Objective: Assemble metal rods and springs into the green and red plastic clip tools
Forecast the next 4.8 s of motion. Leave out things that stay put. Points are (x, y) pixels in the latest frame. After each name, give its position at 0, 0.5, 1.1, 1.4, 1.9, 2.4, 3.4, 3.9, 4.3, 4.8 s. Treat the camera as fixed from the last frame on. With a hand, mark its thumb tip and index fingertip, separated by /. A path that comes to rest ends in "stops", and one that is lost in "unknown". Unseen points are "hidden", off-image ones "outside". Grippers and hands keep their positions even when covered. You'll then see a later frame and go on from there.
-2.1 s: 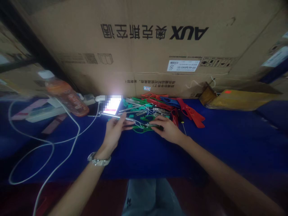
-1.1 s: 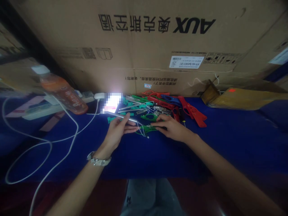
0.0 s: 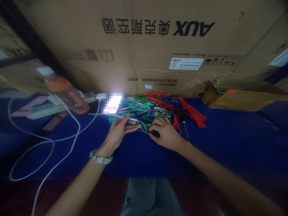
metal rod with white wire: (122, 117) (117, 115) (118, 115) (121, 113) (120, 118) (115, 134) stops
left hand: (131, 113)/(132, 120) (131, 115)/(127, 117) (131, 114)/(128, 117) (131, 113)/(127, 118) (128, 120)/(127, 125) (149, 137)/(149, 133) (142, 130)/(150, 131) (141, 132)/(148, 133) stops
right hand: (150, 133)/(150, 133) (150, 127)/(148, 127) (150, 127)/(149, 127) (151, 127)/(151, 127) (154, 133)/(152, 133) (153, 133)/(152, 133) (154, 133)/(149, 131) (155, 134)/(148, 133) (154, 134)/(148, 131) (154, 134)/(147, 130)

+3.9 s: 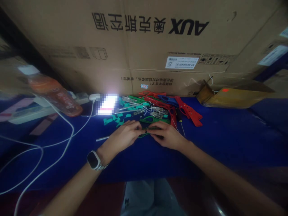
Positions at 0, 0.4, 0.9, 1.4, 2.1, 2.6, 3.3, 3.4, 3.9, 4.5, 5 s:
left hand: (138, 133)/(145, 134) (139, 134)/(145, 135) (139, 134)/(146, 135) (140, 134)/(144, 135) (140, 134)/(140, 135) (141, 134)/(141, 135) (143, 133)/(143, 133) (142, 133)/(143, 133) (144, 132)/(143, 134) (144, 132)/(144, 135) (142, 136)/(142, 135)

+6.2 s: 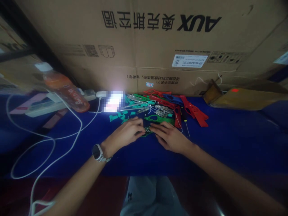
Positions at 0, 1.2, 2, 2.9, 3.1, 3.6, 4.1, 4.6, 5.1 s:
metal rod with white wire: hidden (128, 128) (134, 118) (134, 120) (134, 120) stops
green plastic tool shell: (150, 131) (152, 130) (156, 126) stops
left hand: (144, 133)/(144, 136) (132, 128)/(134, 127) (139, 119)/(142, 119) (138, 120)/(140, 122) (137, 120)/(140, 123) (137, 120)/(141, 122) (141, 122)/(145, 122) stops
right hand: (157, 136)/(149, 129) (156, 133)/(154, 128) (160, 129)/(157, 125) stops

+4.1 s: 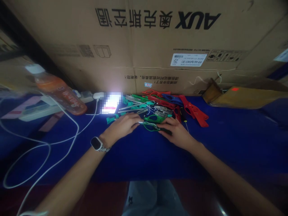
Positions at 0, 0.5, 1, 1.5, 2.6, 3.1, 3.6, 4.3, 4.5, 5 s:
left hand: (140, 124)/(145, 123) (139, 123)/(143, 124) (139, 123)/(145, 123) (140, 123)/(146, 125) (146, 123)/(148, 123) (148, 121)/(147, 126) (147, 120)/(148, 124) (140, 121)/(144, 122) stops

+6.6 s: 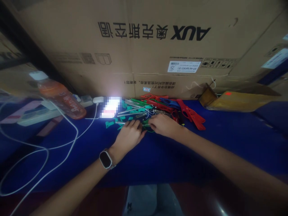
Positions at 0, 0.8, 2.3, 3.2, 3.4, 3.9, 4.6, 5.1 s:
left hand: (144, 131)/(140, 128) (145, 131)/(141, 128) (149, 125)/(149, 126) (148, 126)/(150, 128) (148, 126)/(149, 129) (150, 126)/(150, 129) (148, 127)/(149, 129) (146, 127)/(146, 131)
right hand: (152, 125)/(151, 128) (154, 130)/(151, 129) (158, 130)/(154, 127) (159, 131)/(155, 128) (158, 132)/(156, 130) (157, 128)/(157, 129) (158, 128)/(156, 129) (159, 127)/(158, 130)

